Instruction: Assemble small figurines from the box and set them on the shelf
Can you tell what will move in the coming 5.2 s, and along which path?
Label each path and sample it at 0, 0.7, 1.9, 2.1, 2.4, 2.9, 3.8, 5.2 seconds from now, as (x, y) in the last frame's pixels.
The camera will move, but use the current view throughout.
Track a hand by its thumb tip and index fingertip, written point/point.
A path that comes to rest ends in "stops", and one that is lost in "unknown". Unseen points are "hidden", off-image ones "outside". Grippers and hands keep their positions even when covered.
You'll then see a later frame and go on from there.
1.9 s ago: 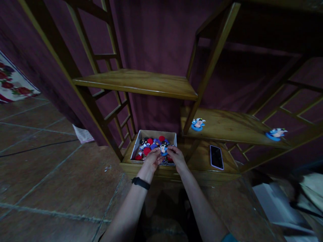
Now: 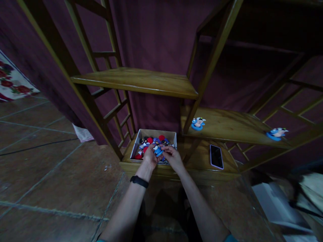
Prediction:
small cow figurine with blue base: (157, 151) (158, 151) (160, 148) (160, 148) (160, 148) (159, 148) (161, 148) (166, 149)
left hand: (156, 145)/(159, 146) (157, 145)/(159, 146) (157, 145)/(160, 145) (158, 145)/(160, 144) (157, 144)/(161, 143) (157, 144)/(160, 144) (158, 146)/(160, 145) (164, 148)/(162, 146)

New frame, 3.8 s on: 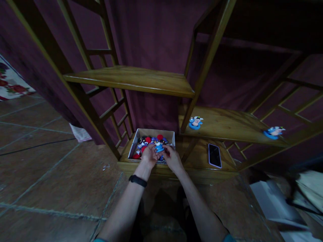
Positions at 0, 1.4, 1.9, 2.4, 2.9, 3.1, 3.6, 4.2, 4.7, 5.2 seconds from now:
left hand: (156, 145)/(157, 144) (162, 148)/(160, 145) (163, 149)/(161, 146) (162, 150)/(160, 148) (162, 149)/(161, 148) (162, 149)/(161, 148) (162, 149)/(160, 148) (159, 148)/(158, 147) (161, 149)/(160, 148) (162, 149)/(163, 148)
right hand: (164, 153)/(161, 146) (164, 152)/(163, 146) (167, 150)/(165, 146) (168, 148)/(166, 147) stops

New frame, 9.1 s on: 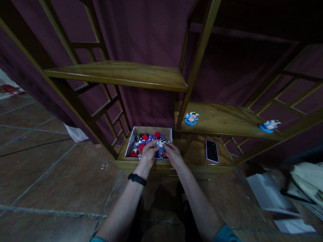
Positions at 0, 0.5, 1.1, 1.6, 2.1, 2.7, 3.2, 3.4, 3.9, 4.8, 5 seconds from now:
small cow figurine with blue base: (161, 143) (162, 143) (161, 144) (161, 145) (161, 144) (162, 144) (163, 145) (163, 145) (168, 146) stops
left hand: (162, 146)/(160, 141) (163, 146)/(159, 142) (162, 147)/(159, 143) (161, 148)/(159, 144) (161, 148)/(159, 144) (161, 149)/(159, 145) (160, 150)/(163, 146) (160, 151)/(164, 147) (161, 152)/(168, 147) (165, 154)/(170, 148) (164, 154)/(170, 148)
right hand: (163, 144)/(164, 144) (165, 144)/(165, 143) (164, 146)/(164, 143) (164, 147)/(165, 144) (167, 147)/(167, 144) (166, 146)/(167, 143) (167, 148)/(167, 142) (167, 148)/(166, 142) (169, 149)/(168, 142) stops

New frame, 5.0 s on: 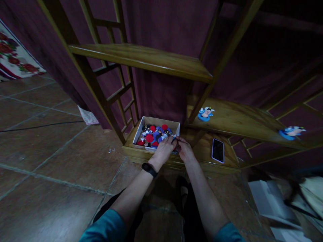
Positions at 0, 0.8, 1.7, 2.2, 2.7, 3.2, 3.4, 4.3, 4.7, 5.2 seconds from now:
small cow figurine with blue base: (175, 140) hidden hidden (168, 140) stops
left hand: (171, 146)/(177, 141) (174, 147)/(177, 145) (174, 148)/(176, 146) (169, 143)/(171, 140) (168, 143)/(165, 140) (167, 142)/(165, 139) (167, 140)/(166, 138) (171, 144)/(169, 138) stops

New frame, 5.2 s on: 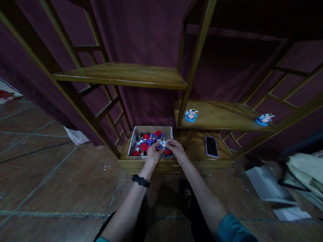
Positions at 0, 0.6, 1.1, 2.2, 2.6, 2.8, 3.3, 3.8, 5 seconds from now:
small cow figurine with blue base: (164, 144) (164, 144) (165, 143) (165, 143) (165, 143) (165, 143) (164, 142) (164, 144) (187, 155)
left hand: (166, 149)/(164, 143) (166, 151)/(165, 144) (166, 152)/(167, 143) (167, 148)/(163, 140) (167, 148)/(166, 141) (167, 148)/(164, 141) (166, 148)/(161, 141) (167, 150)/(161, 144) (188, 165)/(182, 153)
right hand: (166, 145)/(166, 141) (165, 145)/(166, 140) (167, 146)/(166, 142) (169, 144)/(168, 139) (169, 144)/(168, 140) (169, 144)/(168, 140) (168, 143)/(167, 139) (169, 144)/(168, 141) (198, 160)/(194, 154)

